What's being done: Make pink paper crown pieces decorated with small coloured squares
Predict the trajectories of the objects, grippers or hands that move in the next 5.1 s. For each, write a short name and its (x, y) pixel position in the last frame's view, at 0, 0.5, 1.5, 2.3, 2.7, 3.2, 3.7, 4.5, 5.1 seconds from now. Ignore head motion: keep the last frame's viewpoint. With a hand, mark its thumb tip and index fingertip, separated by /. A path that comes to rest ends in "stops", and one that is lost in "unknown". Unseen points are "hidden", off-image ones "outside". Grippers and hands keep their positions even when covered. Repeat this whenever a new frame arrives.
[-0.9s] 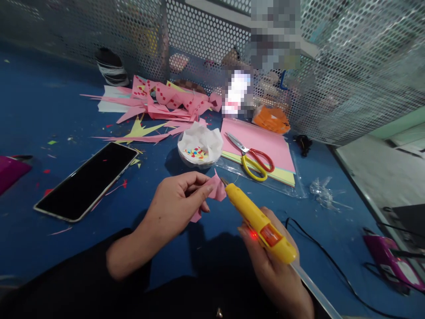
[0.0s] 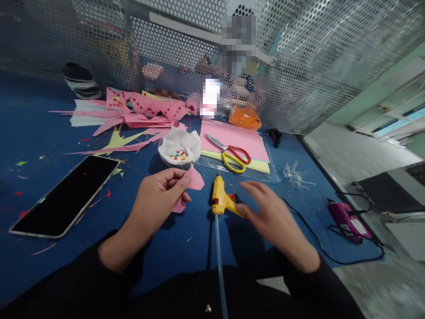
yellow hot glue gun: (221, 198) (221, 198) (221, 198) (243, 180) (293, 169) stops
folded pink paper piece: (191, 181) (194, 183) (195, 183) (195, 182) (194, 182) (195, 183) (198, 191) (183, 204) (182, 203)
clear plastic stand: (294, 176) (292, 171) (288, 174) (284, 182) stops
white paper-lined bowl of coloured squares: (179, 149) (179, 149) (179, 149) (179, 149) (179, 149) (179, 149) (179, 149) (181, 164) (184, 161)
left hand: (196, 175)/(193, 179) (198, 177)/(195, 181) (199, 177)/(195, 182) (200, 179)/(196, 182) (199, 180)/(195, 180) (198, 179)/(196, 183) (198, 186)/(199, 194) (185, 195)/(186, 178) (181, 198)/(183, 180)
right hand: (244, 198)/(241, 183) (297, 179)/(294, 181) (298, 176)/(300, 177) (255, 195)/(258, 194) (300, 178)/(306, 181) (284, 178)/(295, 179) (252, 158)/(245, 145) (198, 178)/(197, 182) (196, 165)/(196, 172)

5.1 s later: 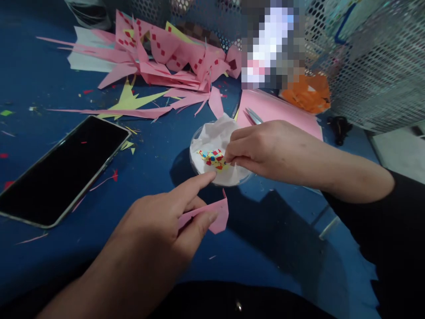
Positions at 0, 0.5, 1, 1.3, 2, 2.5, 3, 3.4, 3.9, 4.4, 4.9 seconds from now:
folded pink paper piece: (212, 214) (211, 212) (211, 212) (210, 205) (209, 179) (225, 179) (239, 197) (247, 194) (247, 190) (250, 193) (253, 192)
small yellow paper square: hidden hidden hidden (227, 136) (241, 141) (281, 146) (250, 202) (258, 198) (251, 204) (252, 204) hidden
left hand: (213, 209)/(214, 176) (213, 208)/(212, 173) (209, 207)/(213, 174) (213, 196)/(213, 165) (219, 172)/(215, 156) (237, 175)/(230, 163) (252, 199)/(236, 183) (243, 207)/(240, 205) (255, 208)/(245, 202) (256, 209)/(249, 208) (257, 212)/(248, 213)
right hand: (235, 155)/(231, 165) (220, 166)/(220, 174) (223, 153)/(219, 159) (230, 137)/(228, 138) (233, 131)/(237, 138) (287, 139)/(282, 150) (258, 204)/(249, 208) (265, 197)/(258, 199) (260, 202)/(257, 209) (269, 200)/(263, 205) (263, 203)/(262, 212)

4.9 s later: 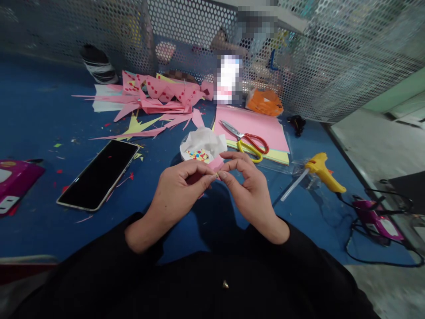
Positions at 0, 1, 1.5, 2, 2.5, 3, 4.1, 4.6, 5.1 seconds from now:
yellow hot glue gun: (320, 167) (320, 167) (320, 167) (320, 167) (320, 167) (320, 167) (320, 167) (318, 164) (333, 172)
folded pink paper piece: (214, 166) (211, 177) (211, 178) (212, 179) (212, 182) (209, 184) (208, 173) (209, 171) (205, 168)
small yellow paper square: hidden hidden hidden hidden (215, 175) (213, 178) (210, 165) (210, 162) (207, 159)
left hand: (217, 175)/(215, 179) (218, 172)/(216, 170) (218, 172)/(216, 175) (214, 172)/(213, 174) (216, 170)/(212, 181) (213, 165)/(213, 182) (219, 177)/(212, 181) (215, 173)/(211, 181) (212, 165)/(212, 175)
right hand: (222, 171)/(220, 175) (220, 169)/(220, 174) (221, 169)/(220, 174) (231, 168)/(230, 166) (223, 181)/(226, 170) (221, 184)/(225, 171) (315, 163)/(331, 139) (316, 174)/(316, 174) (300, 180)/(288, 177)

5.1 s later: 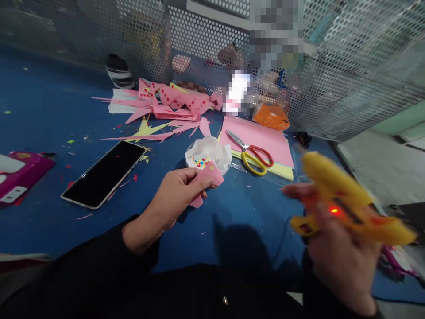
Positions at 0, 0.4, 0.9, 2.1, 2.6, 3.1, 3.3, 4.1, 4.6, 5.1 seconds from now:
yellow hot glue gun: (342, 195) (248, 219) (246, 218) (247, 217) (247, 217) (248, 218) (248, 218) (262, 212) (256, 208) (345, 181)
left hand: (217, 175)/(215, 184) (215, 175)/(216, 184) (217, 174)/(216, 183) (217, 175)/(216, 184) (216, 175)/(216, 183) (216, 175)/(215, 184) (216, 175)/(216, 184) (214, 177)/(215, 182) (215, 176)/(214, 180) (214, 173)/(210, 177)
right hand: (306, 199)/(294, 194) (232, 218)/(230, 214) (233, 216)/(231, 219) (231, 215)/(235, 222) (232, 216)/(235, 222) (232, 215)/(238, 224) (232, 214)/(239, 225) (243, 216)/(240, 221) (242, 213)/(242, 219) (323, 190)/(327, 182)

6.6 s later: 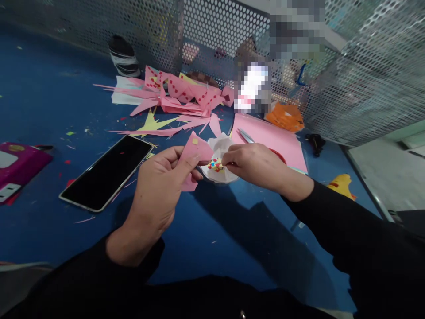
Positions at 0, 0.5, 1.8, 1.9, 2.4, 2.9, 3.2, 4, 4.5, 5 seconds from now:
folded pink paper piece: (195, 153) (199, 156) (221, 177) (221, 177) (232, 186) (234, 186) (234, 187) (234, 186) (233, 187) (233, 191)
small yellow paper square: (195, 141) (200, 144) (223, 166) (224, 167) (236, 178) (236, 180) stops
small yellow paper square: hidden hidden (245, 186) (245, 190) (240, 196) (240, 197) stops
left hand: (201, 151)/(204, 155) (209, 153)/(208, 159) (231, 175)/(215, 167) (230, 177)/(213, 170) (240, 191)/(223, 190) (244, 195)/(235, 194) (242, 196)/(235, 197) (243, 193)/(236, 194) (240, 193)/(234, 195) (235, 195)/(232, 198)
right hand: (230, 163)/(226, 169) (225, 168)/(224, 172) (247, 185)/(245, 190) (246, 188)/(243, 192) (243, 194)/(240, 197) (245, 196)/(238, 198) (244, 198)/(238, 200) (241, 199)/(238, 201) (239, 201)/(239, 203) (261, 162)/(255, 165)

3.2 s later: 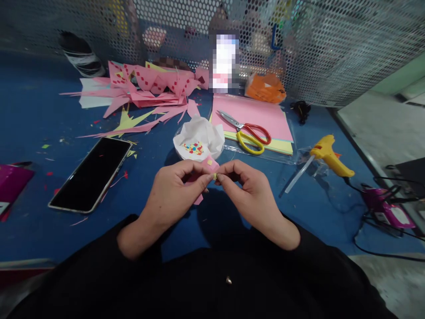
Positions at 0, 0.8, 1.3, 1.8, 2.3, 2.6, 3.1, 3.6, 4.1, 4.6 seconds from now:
small yellow paper square: (210, 161) (208, 161) (208, 162) (209, 163) (205, 160) (210, 161) (210, 161) (212, 165) (214, 169) (210, 160)
left hand: (216, 174)/(213, 177) (215, 171)/(212, 174) (213, 171)/(210, 175) (209, 174)/(209, 178) (207, 171)/(208, 175) (210, 173)/(211, 176) (211, 175)/(214, 177) (214, 172)/(215, 180) (216, 177)/(215, 185) (215, 171)/(214, 173)
right hand: (220, 175)/(215, 179) (216, 177)/(214, 179) (214, 179)/(215, 181) (229, 138)/(224, 142) (228, 145)/(219, 148) (216, 174)/(216, 172) (228, 167)/(226, 173) (225, 174)/(221, 179) (215, 188)/(208, 187) (219, 175)/(220, 178)

